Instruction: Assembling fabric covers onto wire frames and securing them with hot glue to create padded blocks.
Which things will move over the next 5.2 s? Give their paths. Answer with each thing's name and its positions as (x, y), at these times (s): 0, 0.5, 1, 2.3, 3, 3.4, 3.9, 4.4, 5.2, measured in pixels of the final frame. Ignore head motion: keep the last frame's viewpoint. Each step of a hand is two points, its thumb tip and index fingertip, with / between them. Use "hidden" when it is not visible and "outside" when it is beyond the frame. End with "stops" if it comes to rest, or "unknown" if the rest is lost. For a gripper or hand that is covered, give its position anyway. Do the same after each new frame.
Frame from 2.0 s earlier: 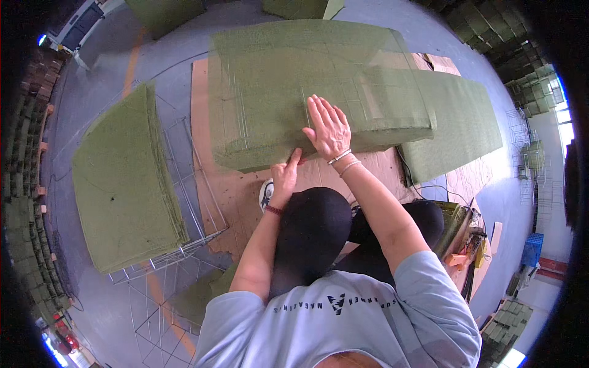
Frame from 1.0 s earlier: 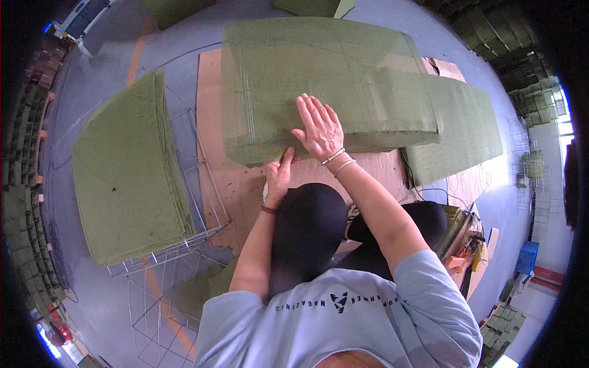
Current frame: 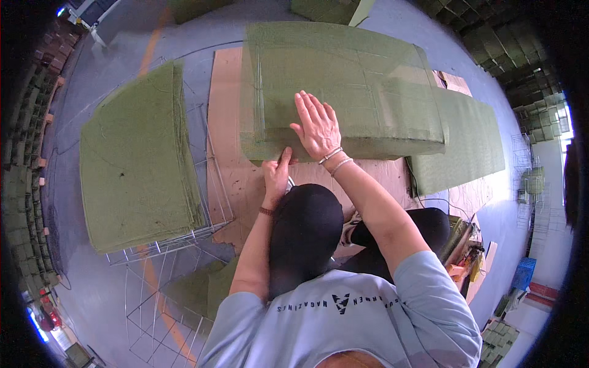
wire frame box with green fabric cover: (339, 94) (339, 93) (338, 94) (332, 90) (344, 93) (341, 93) (351, 95) stops
left hand: (288, 147)/(293, 155) (289, 146)/(290, 143) (272, 147)/(275, 160) (253, 149)/(260, 153) (252, 146)/(260, 151) (250, 148)/(255, 161) (297, 129)/(279, 94) (290, 146)/(290, 110) (286, 142)/(286, 111)
right hand: (291, 125)/(299, 94) (279, 121)/(290, 92) (274, 125)/(283, 94) (258, 150)/(252, 114) (245, 150)/(242, 114) (287, 141)/(292, 105) (280, 145)/(288, 107) (317, 143)/(324, 109) (358, 139)/(371, 106)

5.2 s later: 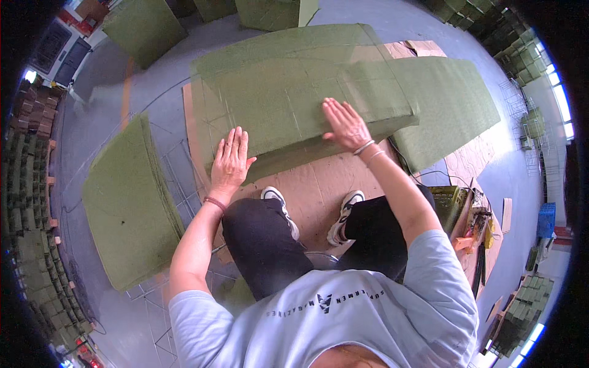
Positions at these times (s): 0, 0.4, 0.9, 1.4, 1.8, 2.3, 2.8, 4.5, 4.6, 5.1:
left hand: (254, 159)/(243, 132) (237, 164)/(232, 140) (322, 154)/(313, 119) (282, 153)/(280, 128) (235, 165)/(235, 144) (171, 171)/(168, 166) (258, 159)/(248, 132) (170, 141)/(177, 146) (184, 150)/(184, 158) (258, 149)/(242, 121)
right hand: (321, 138)/(325, 102) (333, 135)/(337, 101) stops

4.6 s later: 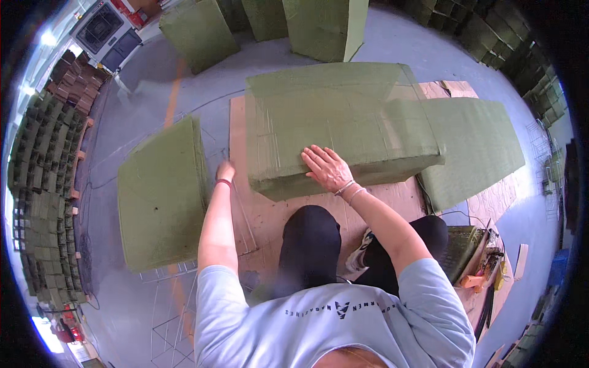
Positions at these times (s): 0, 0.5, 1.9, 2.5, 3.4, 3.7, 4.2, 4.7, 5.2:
wire frame box with green fabric cover: (339, 127) (348, 128) (349, 125) (351, 124) (345, 125) (340, 124) (330, 126) (341, 125) (347, 132)
left hand: (229, 158)/(228, 165) (301, 168)/(291, 141) (362, 169)/(359, 141) (293, 176)/(287, 152) (325, 172)/(311, 145) (302, 173)/(285, 148) (296, 162)/(277, 147) (283, 169)/(273, 150) (267, 168)/(262, 152)
right hand: (308, 174)/(304, 153) (303, 176)/(306, 146) (366, 169)/(368, 145) (405, 160)/(413, 136) (351, 157)/(359, 131) (354, 159)/(360, 132) (327, 171)/(324, 137) (311, 170)/(309, 145) (349, 150)/(360, 125)

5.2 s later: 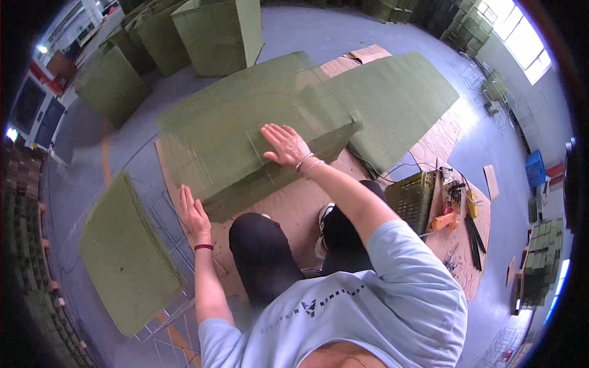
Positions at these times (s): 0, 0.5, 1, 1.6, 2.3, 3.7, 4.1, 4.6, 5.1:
wire frame box with green fabric cover: (256, 136) (258, 133) (264, 131) (270, 130) (258, 127) (295, 71) (257, 108) (223, 118) (278, 111)
left hand: (196, 198)/(187, 185) (192, 202)/(183, 189) (191, 202)/(182, 189) (191, 201)/(180, 190) (171, 179)/(174, 188) (341, 135)/(337, 137) (267, 119)/(261, 117) (154, 153)/(147, 159) (208, 135)/(190, 144)
right hand: (264, 152)/(266, 125) (304, 130)/(308, 105) (355, 122)/(351, 125) (350, 119)/(351, 121) (345, 111)/(345, 119) (350, 81)/(362, 80) (324, 122)/(337, 101) (299, 115)/(307, 85) (359, 105)/(360, 94)

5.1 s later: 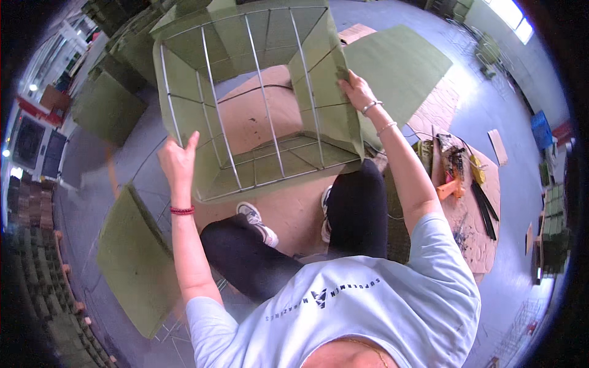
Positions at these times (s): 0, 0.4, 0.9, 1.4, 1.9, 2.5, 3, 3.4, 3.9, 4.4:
wire frame box with green fabric cover: (258, 101) (247, 106) (257, 107) (233, 110) (254, 118) (263, 132) (260, 137) (260, 139) (259, 144) (265, 143)
orange hot glue gun: (451, 188) (451, 188) (451, 188) (457, 176) (448, 188) (491, 172) (339, 204) (300, 215) (314, 221) (313, 219)
left hand: (195, 135)/(181, 146) (164, 103)/(152, 111) (181, 54)/(163, 37) (168, 54)/(156, 51) (178, 57)/(178, 46) (178, 50)/(177, 51) (187, 51)/(173, 46) (187, 56)/(169, 44) (180, 59)/(164, 48) (180, 59)/(164, 48)
right hand: (339, 82)/(340, 71) (316, 77)/(318, 73) (314, 85)/(317, 75) (439, 166)/(443, 166) (450, 186)/(449, 193) (492, 175)/(488, 160) (349, 236)/(332, 206) (301, 240)/(293, 227) (312, 248)/(309, 237) (310, 246)/(308, 235)

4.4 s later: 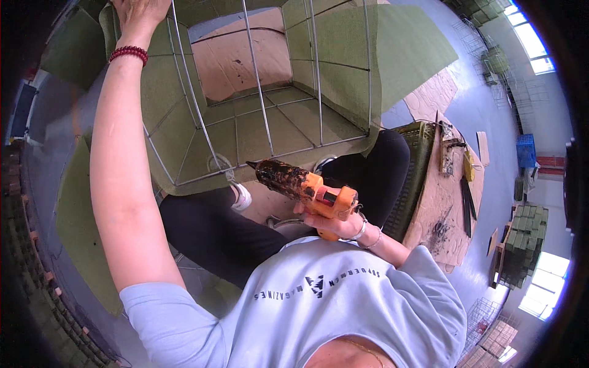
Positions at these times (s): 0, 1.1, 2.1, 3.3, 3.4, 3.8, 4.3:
orange hot glue gun: (311, 190) (322, 191) (332, 190) (322, 191) (324, 190) (341, 188) (357, 188)
right hand: (304, 222)/(302, 208) (315, 221)/(313, 206) (323, 217)/(321, 208) (315, 219)/(313, 209) (318, 218)/(315, 208) (332, 214)/(328, 203) (345, 212)/(342, 204)

